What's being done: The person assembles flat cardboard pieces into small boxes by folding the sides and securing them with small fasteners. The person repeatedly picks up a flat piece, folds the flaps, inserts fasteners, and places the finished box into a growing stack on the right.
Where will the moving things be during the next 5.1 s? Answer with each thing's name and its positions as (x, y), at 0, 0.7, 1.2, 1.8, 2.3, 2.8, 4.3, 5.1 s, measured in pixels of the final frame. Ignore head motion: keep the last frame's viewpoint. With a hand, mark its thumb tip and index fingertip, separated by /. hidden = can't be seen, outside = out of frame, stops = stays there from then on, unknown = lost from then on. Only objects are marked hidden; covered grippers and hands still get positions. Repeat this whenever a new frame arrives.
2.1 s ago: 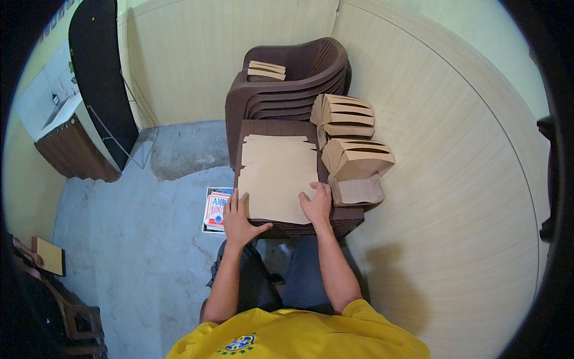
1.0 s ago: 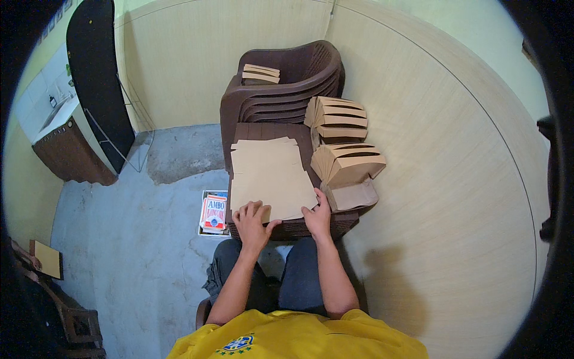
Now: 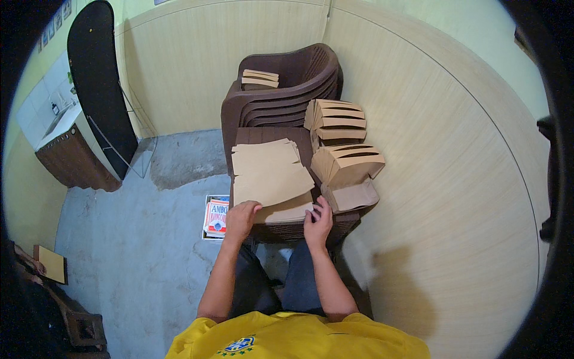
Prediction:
flat brown cardboard box blank: (270, 174) (268, 176) (247, 183) (244, 198) (246, 198) (255, 194) (250, 188) (254, 191)
left hand: (261, 208)/(258, 207) (267, 212)/(262, 206) (269, 211)/(266, 208) (274, 196)/(273, 180) (271, 195)/(270, 178) (257, 195)/(254, 178) (250, 184)/(251, 172) (259, 191)/(260, 178)
right hand: (306, 212)/(320, 194) (293, 207)/(291, 201) (283, 186)/(296, 172) (275, 221)/(288, 199) (265, 178)/(282, 165) (297, 198)/(308, 180) (245, 224)/(261, 194) (254, 175)/(273, 162)

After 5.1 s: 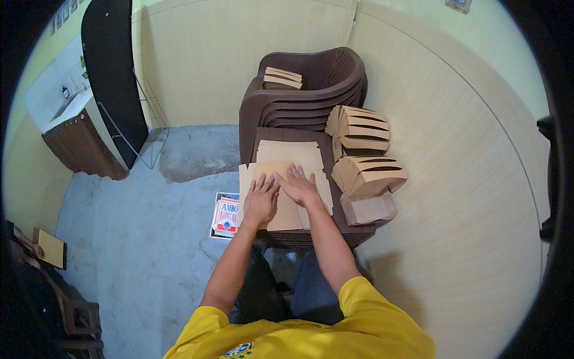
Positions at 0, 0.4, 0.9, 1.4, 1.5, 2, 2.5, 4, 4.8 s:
flat brown cardboard box blank: (271, 195) (270, 196) (289, 192) (286, 185) (271, 185) (266, 194) (268, 196) (267, 195) (266, 182)
left hand: (276, 195)/(278, 182) (252, 179)/(246, 174) (281, 201)/(278, 187) (288, 193)/(286, 183) (284, 196)/(281, 189) (249, 175)/(249, 164) (282, 189)/(284, 176) (232, 193)/(232, 187) (262, 193)/(262, 188)
right hand: (272, 179)/(292, 166) (277, 237)/(292, 196) (324, 192)/(320, 186) (308, 196)/(307, 185) (282, 209)/(289, 189) (260, 235)/(275, 199) (274, 233)/(303, 203) (296, 220)/(300, 201) (285, 209)/(286, 191)

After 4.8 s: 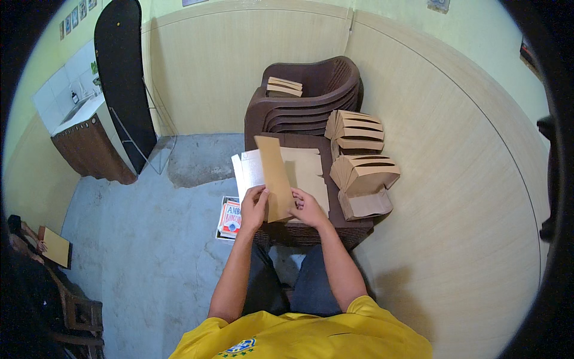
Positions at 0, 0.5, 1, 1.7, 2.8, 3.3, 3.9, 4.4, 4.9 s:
flat brown cardboard box blank: (268, 180) (280, 183) (284, 180) (276, 179) (254, 190) (255, 191) (257, 188) (259, 192) (259, 195)
left hand: (264, 190)/(265, 187) (276, 220)/(276, 202) (280, 219)/(278, 205) (279, 215)/(278, 211) (286, 205)/(285, 190) (286, 205)/(284, 189) (290, 205)/(290, 189) (293, 230)/(289, 210) (299, 212)/(294, 200)
right hand: (286, 206)/(287, 190) (309, 191)/(312, 179) (294, 210)/(293, 192) (298, 212)/(297, 207) (291, 196)/(302, 190) (291, 177)/(305, 178) (291, 216)/(296, 206) (303, 211)/(300, 196) (301, 211)/(300, 206)

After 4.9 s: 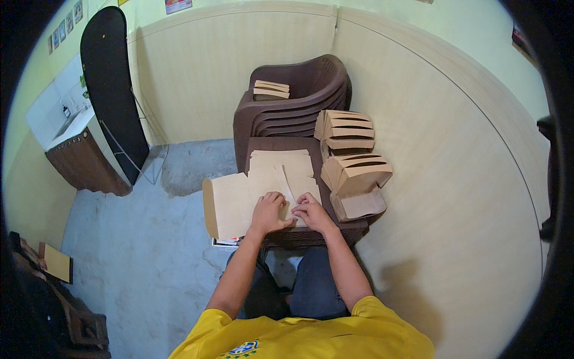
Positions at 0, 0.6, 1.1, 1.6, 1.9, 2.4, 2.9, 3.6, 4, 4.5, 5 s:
flat brown cardboard box blank: (250, 201) (251, 203) (250, 194) (254, 193) (262, 185) stops
left hand: (292, 217)/(286, 204) (289, 207)/(288, 202) (276, 210)/(283, 205) (287, 205)/(285, 194) (288, 203)/(290, 190) (288, 201)/(290, 189) (293, 202)/(292, 192) (288, 198)/(283, 185) (282, 197)/(280, 183) (288, 198)/(286, 188) (286, 193)/(283, 188)
right hand: (294, 215)/(292, 210) (296, 210)/(304, 202) (306, 193)/(313, 186) (299, 202)/(304, 193) (301, 200)/(306, 192) (300, 200)/(303, 195) (298, 206)/(301, 199) (299, 193)/(308, 187) (289, 199)/(292, 191) (290, 195)/(303, 193) (286, 174)/(299, 173)

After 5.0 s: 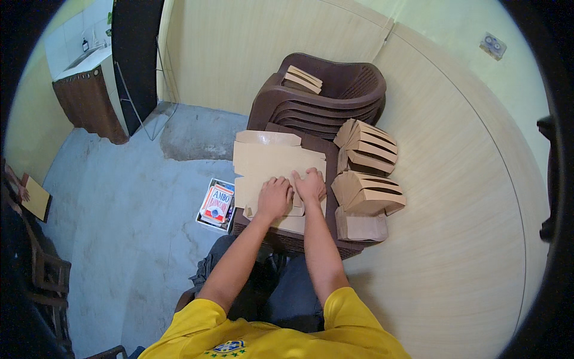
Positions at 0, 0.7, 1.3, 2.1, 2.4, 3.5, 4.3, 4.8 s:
flat brown cardboard box blank: (268, 174) (270, 178) (269, 178) (266, 187) stops
left hand: (291, 192)/(288, 185) (287, 185)/(289, 176) (287, 187)/(289, 178) (293, 174)/(293, 159) (291, 168)/(289, 155) (297, 170)/(290, 150) (293, 174)/(293, 152) (293, 175)/(291, 156)
right hand: (295, 172)/(308, 174) (296, 180)/(303, 177) (292, 173)/(305, 174) (300, 165)/(313, 169) (296, 170)/(293, 167) (309, 156)/(315, 159) (297, 158)/(305, 159) (301, 153)/(310, 160)

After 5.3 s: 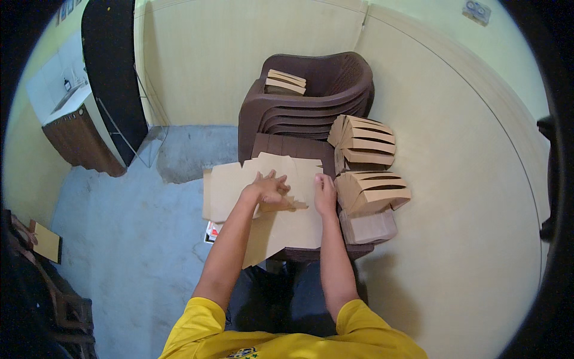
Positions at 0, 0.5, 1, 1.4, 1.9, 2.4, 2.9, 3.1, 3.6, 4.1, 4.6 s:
flat brown cardboard box blank: (251, 188) (247, 194) (237, 191) (239, 204) (230, 187) (266, 193) (267, 191) (263, 193) stops
left hand: (285, 208)/(286, 188) (277, 222)/(274, 206) (245, 215)/(251, 199) (268, 229)/(258, 217) (239, 206)/(238, 184) (285, 223)/(283, 205) (284, 212)/(281, 193) (281, 209)/(280, 190) (284, 211)/(281, 195) (283, 213)/(286, 194) (289, 215)/(291, 200)
right hand: (316, 177)/(316, 175) (308, 176)/(312, 177) (292, 208)/(308, 190) (301, 192)/(308, 181) (302, 193)/(308, 185) (312, 200)/(314, 191) (296, 201)/(298, 199) (284, 219)/(285, 209) (290, 203)/(302, 203) (307, 211)/(312, 211) (299, 226)/(298, 217)

